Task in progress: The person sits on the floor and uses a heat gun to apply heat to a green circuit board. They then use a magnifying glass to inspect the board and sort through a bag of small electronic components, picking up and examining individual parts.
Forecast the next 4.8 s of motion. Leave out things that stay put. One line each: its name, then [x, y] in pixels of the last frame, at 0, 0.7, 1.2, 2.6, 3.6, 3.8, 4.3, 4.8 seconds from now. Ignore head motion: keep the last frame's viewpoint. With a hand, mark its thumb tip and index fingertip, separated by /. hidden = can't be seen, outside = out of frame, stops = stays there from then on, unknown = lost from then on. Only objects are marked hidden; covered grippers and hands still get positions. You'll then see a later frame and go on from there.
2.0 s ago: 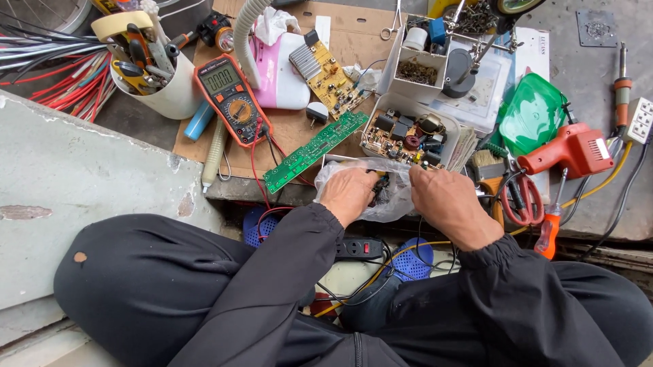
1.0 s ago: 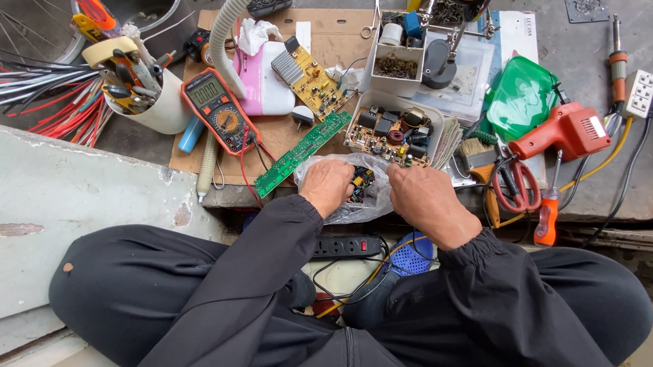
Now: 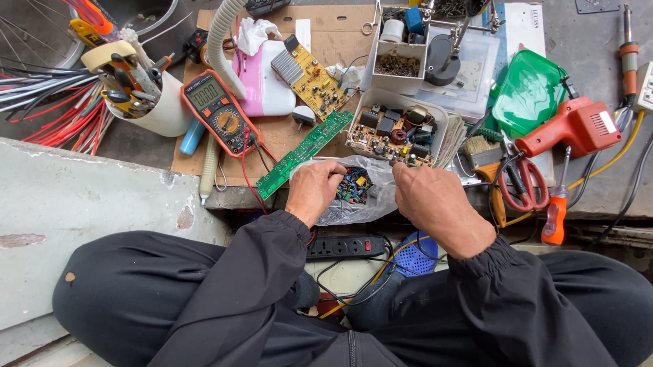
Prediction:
left hand: [338, 175]/[347, 172] [362, 197]/[370, 176] [361, 188]/[363, 182] [337, 162]/[345, 162] [334, 155]/[342, 161] [333, 156]/[343, 162] [333, 155]/[344, 160] [337, 163]/[344, 160]

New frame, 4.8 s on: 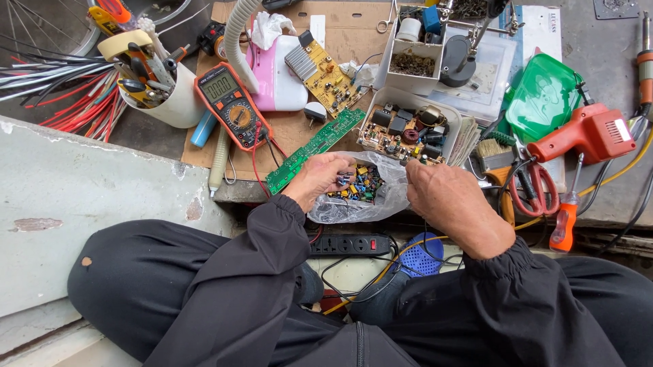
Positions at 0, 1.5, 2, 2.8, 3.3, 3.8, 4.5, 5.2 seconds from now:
clear plastic bag of electronic components: [360, 188] [344, 177] stops
tiny blue electronic component: [342, 179] hidden [346, 178] [348, 179] [349, 181] [348, 182] [348, 188] [352, 189]
left hand: [347, 162]/[353, 159] [339, 174]/[342, 150] [340, 183]/[347, 173] [338, 186]/[347, 179] [341, 190]/[349, 183] [338, 188]/[347, 183] [342, 188]/[346, 191] [342, 192]/[348, 190]
right hand: [414, 183]/[422, 187] [347, 186]/[343, 179] [355, 183]/[351, 177] [357, 189]/[354, 180] [356, 192]/[354, 181] [357, 192]/[352, 184] [359, 191]/[353, 187] [363, 190]/[360, 187]

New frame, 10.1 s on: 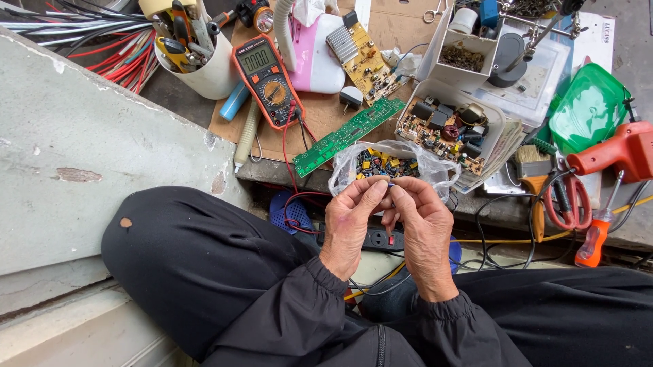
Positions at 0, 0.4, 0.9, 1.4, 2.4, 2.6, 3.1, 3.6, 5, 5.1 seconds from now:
left hand: [384, 185]/[388, 178] [382, 187]/[390, 178] [381, 186]/[389, 179] [380, 186]/[387, 178] [382, 186]/[385, 176] [382, 186]/[385, 174] [383, 186]/[385, 174] [361, 172]/[337, 156] [370, 168]/[357, 157] [372, 169]/[359, 156]
right hand: [397, 189]/[395, 181] [399, 190]/[398, 182] [397, 191]/[398, 182] [396, 191]/[397, 182] [396, 191]/[397, 183] [396, 192]/[397, 183] [397, 189]/[399, 182] [399, 175]/[396, 171] [398, 158]/[392, 149] [400, 158]/[392, 150]

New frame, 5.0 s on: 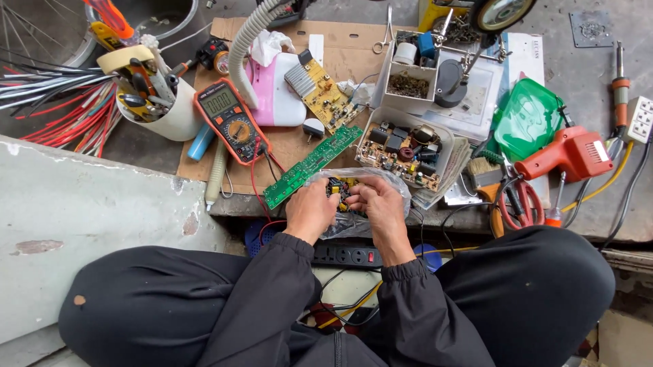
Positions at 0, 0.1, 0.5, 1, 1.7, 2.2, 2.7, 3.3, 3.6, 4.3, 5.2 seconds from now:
clear plastic bag of electronic components: [352, 198] [352, 197] [357, 202] [349, 205] [352, 204] [357, 205] [372, 208] [359, 203] stops
left hand: [338, 198]/[327, 187] [340, 200]/[328, 186] [342, 204]/[334, 190] [357, 224]/[353, 202] [323, 189]/[316, 196] [320, 184]/[323, 185] [338, 192]/[339, 188] [316, 183]/[303, 164] [341, 195]/[351, 190] [347, 195]/[350, 187] [350, 201]/[347, 195]
right hand: [364, 188]/[358, 178] [365, 187]/[359, 179] [345, 191]/[341, 181] [367, 197]/[370, 193] [375, 198]/[375, 193] [379, 198]/[377, 192] [343, 206]/[348, 198] [371, 206]/[373, 193] [365, 206]/[375, 189] [372, 200]/[376, 187] [374, 199]/[373, 191]

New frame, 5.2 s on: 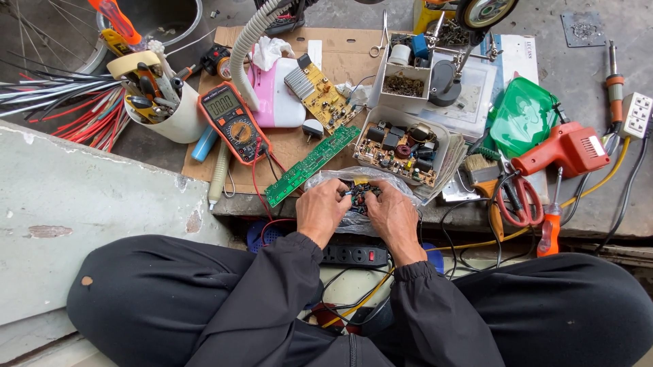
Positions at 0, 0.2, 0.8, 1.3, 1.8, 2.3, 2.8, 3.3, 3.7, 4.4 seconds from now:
tiny dark electronic component: [347, 193] [349, 193] [361, 192] hidden hidden hidden hidden hidden hidden hidden
left hand: [347, 197]/[344, 192] [350, 197]/[347, 193] [358, 198]/[360, 188] [348, 191]/[348, 173] [330, 199]/[333, 189] [326, 191]/[328, 195] [333, 191]/[332, 186] [337, 209]/[336, 206] [340, 208]/[340, 182] [346, 181]/[350, 175]
right hand: [370, 194]/[369, 187] [372, 192]/[368, 187] [369, 188]/[365, 192] [376, 186]/[371, 190] [374, 194]/[372, 186] [373, 196]/[369, 189] [375, 196]/[368, 192] [381, 208]/[369, 206] [382, 213]/[372, 199] [382, 211]/[378, 198]

